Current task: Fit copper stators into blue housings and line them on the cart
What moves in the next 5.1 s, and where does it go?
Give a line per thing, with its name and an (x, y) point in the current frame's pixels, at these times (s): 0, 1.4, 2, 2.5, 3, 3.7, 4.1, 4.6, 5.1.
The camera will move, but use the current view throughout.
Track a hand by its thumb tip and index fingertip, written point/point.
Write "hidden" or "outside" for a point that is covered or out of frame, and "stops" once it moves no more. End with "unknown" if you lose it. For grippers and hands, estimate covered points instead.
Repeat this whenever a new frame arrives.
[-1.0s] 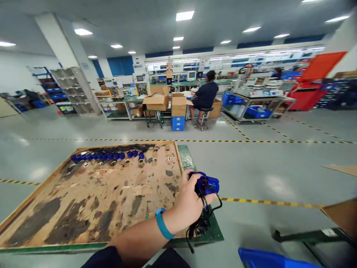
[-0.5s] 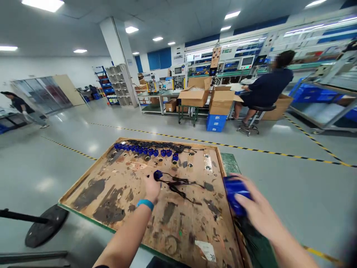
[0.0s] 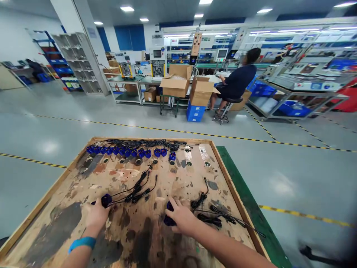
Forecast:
bunch of blue housings with black cables: (105, 200) (143, 177) (143, 177) (143, 177) hidden hidden hidden hidden hidden
bunch of blue housings with black cables: (170, 214) (176, 205) (179, 208) (191, 157) (187, 158) (191, 154) (190, 150) (189, 152) (193, 155)
left hand: (109, 203)/(101, 201) (170, 177)/(174, 162) (172, 230)/(185, 211) (196, 166)/(189, 152) (175, 154)/(179, 151) (183, 156)/(185, 150) (183, 154)/(184, 146) (183, 155)/(185, 146) (189, 160)/(192, 151)
right hand: (173, 235)/(166, 214) (195, 198)/(191, 175) (206, 194)/(199, 188) (198, 147)/(196, 140) (189, 165)/(189, 155) (189, 158)/(190, 150) (188, 155)/(189, 144) (192, 157)/(190, 146) (194, 151)/(193, 149)

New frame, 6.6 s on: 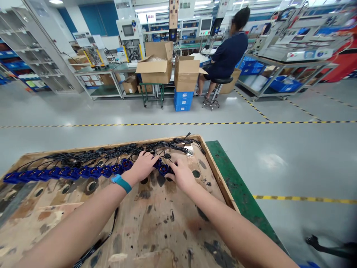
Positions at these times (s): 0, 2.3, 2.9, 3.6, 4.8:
bunch of blue housings with black cables: hidden outside outside outside (186, 157)
left hand: (153, 167)/(159, 158) outside outside (144, 207)/(162, 202) (141, 183)/(139, 168)
right hand: (166, 176)/(168, 164) outside/(74, 252) outside/(144, 266) outside (189, 162)/(189, 151)

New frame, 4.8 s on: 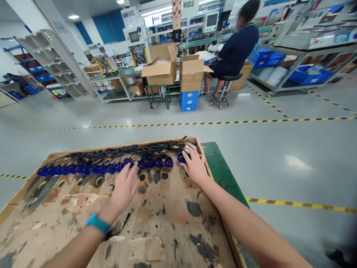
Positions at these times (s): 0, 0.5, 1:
bunch of blue housings with black cables: (183, 157) (190, 157) (190, 157)
right hand: (182, 162)/(183, 152) (167, 171)/(170, 157) (136, 178)/(141, 163)

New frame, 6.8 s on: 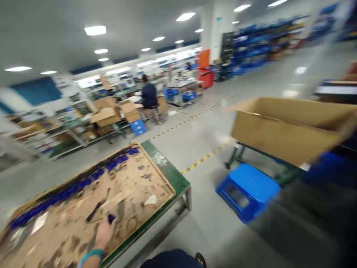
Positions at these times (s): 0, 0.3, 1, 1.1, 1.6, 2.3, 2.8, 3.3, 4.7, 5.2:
blue housing with black cable: (112, 219) (106, 227) (106, 225) (106, 225) (108, 225) hidden hidden hidden hidden hidden
blue housing with black cable: hidden (139, 203) (109, 219) (109, 223) (105, 216) (123, 179) (125, 174) (123, 154) (123, 154) (128, 154)
left hand: (115, 217)/(111, 214) (100, 235)/(99, 225) (86, 229)/(96, 208) (86, 229)/(100, 206) (103, 209)/(107, 199) (104, 189)/(106, 187) (108, 175)/(110, 175) (105, 152)/(107, 153) (122, 162)/(122, 158) (134, 157)/(131, 154)

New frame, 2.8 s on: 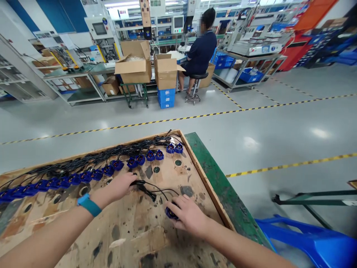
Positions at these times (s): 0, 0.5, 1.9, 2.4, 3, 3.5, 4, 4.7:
blue housing with black cable: (171, 213) (166, 155) (165, 152) (173, 154) (169, 152) (163, 152) stops
left hand: (133, 183)/(135, 184) (132, 136)/(135, 136) (156, 160)/(156, 151) (177, 159)/(172, 151) (171, 156)/(168, 149) (141, 166)/(139, 155) (144, 169)/(139, 154) (160, 163)/(160, 150)
right hand: (172, 218)/(165, 202) (163, 160)/(162, 148) (165, 154)/(164, 147) (176, 146)/(172, 144) (174, 148)/(175, 147) (153, 167)/(150, 155) (156, 161)/(156, 149) (168, 156)/(168, 143)

